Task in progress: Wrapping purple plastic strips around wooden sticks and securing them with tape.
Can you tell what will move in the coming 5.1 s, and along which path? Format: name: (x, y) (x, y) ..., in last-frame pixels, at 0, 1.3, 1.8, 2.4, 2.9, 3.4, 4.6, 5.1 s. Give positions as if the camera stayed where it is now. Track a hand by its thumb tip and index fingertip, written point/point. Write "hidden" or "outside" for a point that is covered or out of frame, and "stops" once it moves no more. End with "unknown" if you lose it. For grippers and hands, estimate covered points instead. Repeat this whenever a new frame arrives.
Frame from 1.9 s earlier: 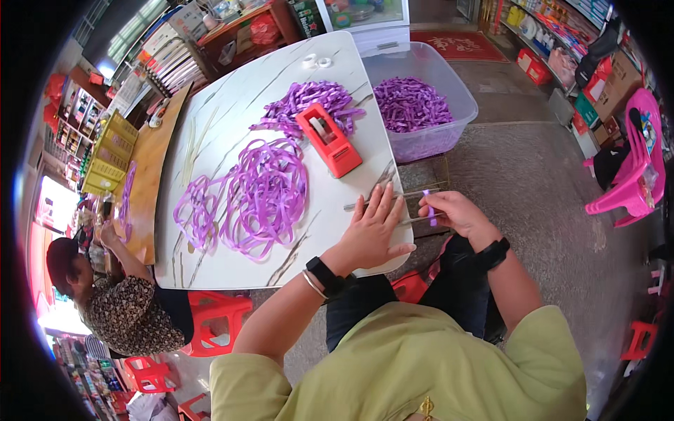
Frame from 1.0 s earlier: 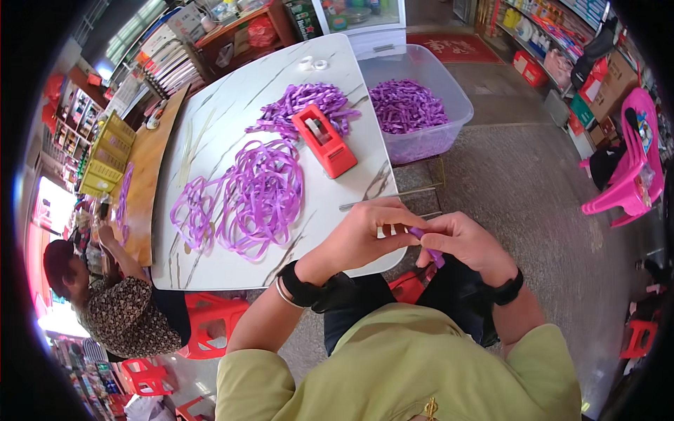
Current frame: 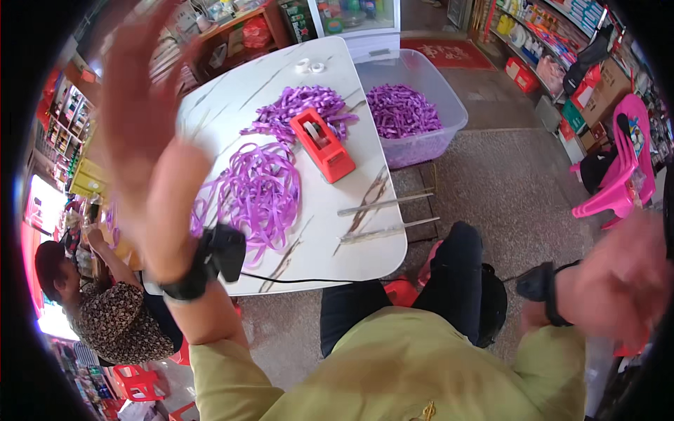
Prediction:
long purple strip loop: hidden hidden hidden hidden (230, 153) (251, 111) (306, 114) (369, 127)
tangled bunch of purple strips: (262, 196) (262, 196) (262, 196) (262, 196) (262, 196) (262, 196) (244, 205) (209, 203)

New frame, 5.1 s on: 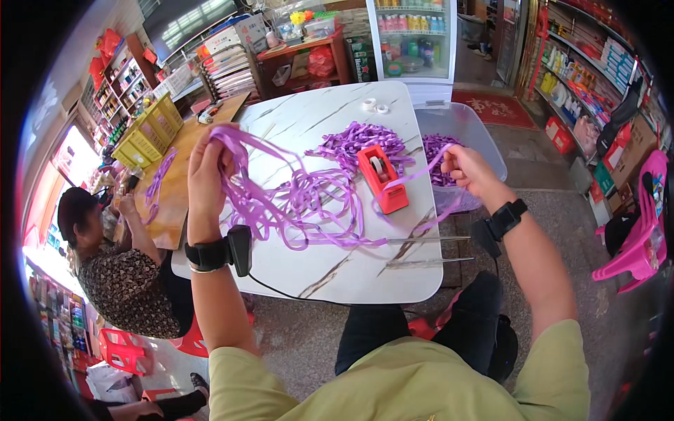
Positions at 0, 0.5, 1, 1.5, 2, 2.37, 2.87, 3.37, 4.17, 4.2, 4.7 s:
long purple strip loop: (432, 168) (491, 164) (542, 169) (542, 201) (505, 260) (486, 291) (468, 291) (477, 289) (462, 288) (462, 285) (482, 266)
tangled bunch of purple strips: (284, 200) (329, 204) (331, 218) (321, 222) stops
left hand: (220, 139)/(236, 127) (366, 245)/(376, 228) (370, 276)/(370, 268) (469, 286)/(503, 239) (485, 275)/(482, 285) (502, 268)/(502, 289) (480, 266)/(483, 284) (454, 283)/(463, 289) (455, 275)/(466, 272) (453, 273)/(463, 270) (424, 249)/(430, 248)
right hand: (448, 149)/(447, 159) (469, 88)/(441, 92) (551, 86)/(503, 75) (564, 94)/(504, 87) (559, 228)/(552, 229) (524, 262)/(493, 258) (489, 289)/(471, 299) (514, 286)/(508, 302) (479, 287)/(472, 299) (480, 286)/(475, 299) (556, 247)/(548, 270)

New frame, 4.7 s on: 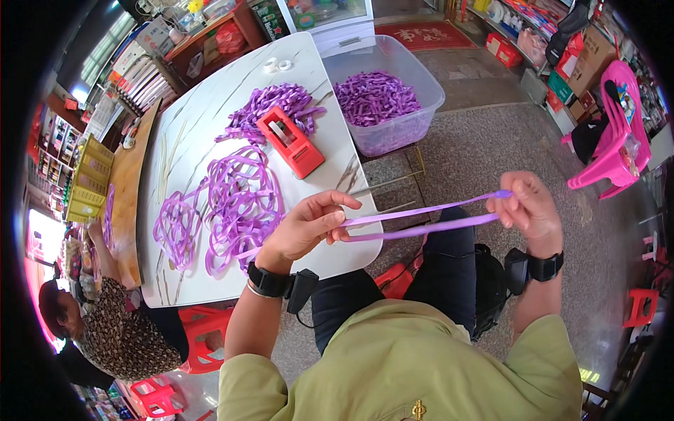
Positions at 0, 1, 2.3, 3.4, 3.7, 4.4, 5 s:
long purple strip loop: (421, 218) (466, 199) (389, 198) (399, 224) (398, 231) (417, 251) (416, 261)
left hand: (344, 213)/(356, 207) (375, 206)/(381, 197) (385, 181)/(381, 178) (378, 181)/(380, 177) (380, 179)/(376, 179) stops
right hand: (517, 178)/(512, 206) (545, 169)/(538, 186) (393, 199)/(387, 200) (415, 260)/(403, 266) (417, 267)/(406, 274) (450, 310)/(440, 316) (440, 336)/(438, 336)

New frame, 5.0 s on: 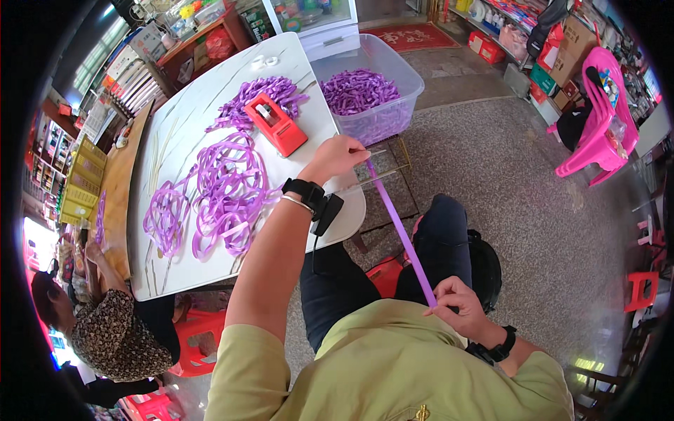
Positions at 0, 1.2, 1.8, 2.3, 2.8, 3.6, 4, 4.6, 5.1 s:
long purple strip loop: (402, 234) (404, 232) (406, 232) (409, 233) (408, 232) (404, 234) (401, 235) (414, 163) (359, 125)
right hand: (433, 312)/(431, 312) (436, 311)/(432, 315) (438, 311)/(443, 313) (443, 308)/(441, 315) (445, 305)/(443, 312) (435, 312)/(430, 317) (427, 314)/(423, 323) (471, 136)/(450, 138) (340, 63)/(332, 73)

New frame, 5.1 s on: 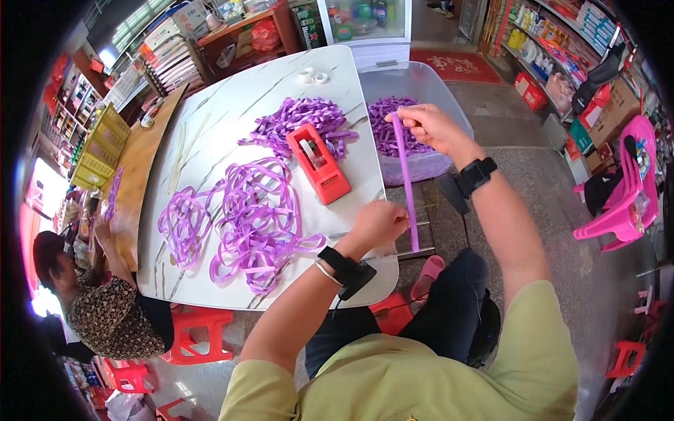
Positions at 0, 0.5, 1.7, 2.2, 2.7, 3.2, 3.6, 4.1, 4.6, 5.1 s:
long purple strip loop: (406, 184) (403, 205) (417, 256) (410, 220) (410, 235) (411, 238) (410, 238) (412, 238) stops
left hand: (404, 225)/(402, 224) (400, 215)/(399, 213) (405, 225)/(401, 221) (401, 219)/(395, 220) (405, 222)/(404, 218) (408, 225)/(401, 222) (407, 224)/(400, 223) (395, 250)/(416, 266) (384, 244)/(417, 255) (389, 245)/(422, 257)
right hand: (400, 111)/(389, 117) (393, 152)/(397, 161) (448, 285)/(431, 287) (414, 181)/(401, 188) (413, 208)/(408, 215) (413, 257)/(409, 259) (413, 257)/(411, 256) (415, 257)/(410, 260) (417, 187)/(409, 192) (311, 159)/(321, 166)

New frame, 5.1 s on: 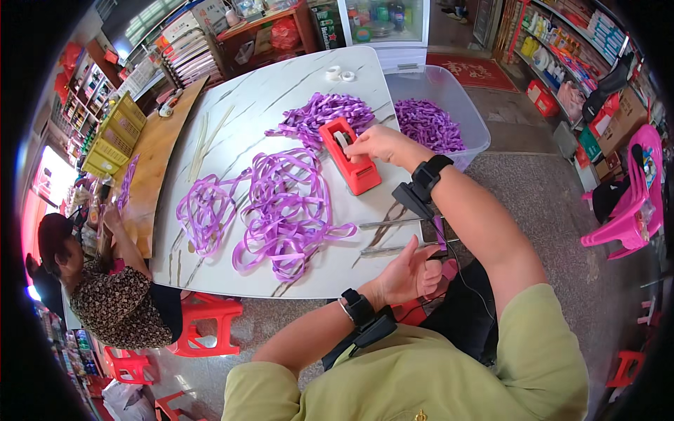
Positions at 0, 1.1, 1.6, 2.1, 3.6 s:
left hand: (416, 237)/(447, 248) (419, 237)/(438, 259) (416, 235)/(448, 248) stops
right hand: (343, 151)/(352, 159) (369, 188)/(371, 192) (394, 192)/(401, 192) (440, 230)/(448, 232) (455, 225)/(447, 241)

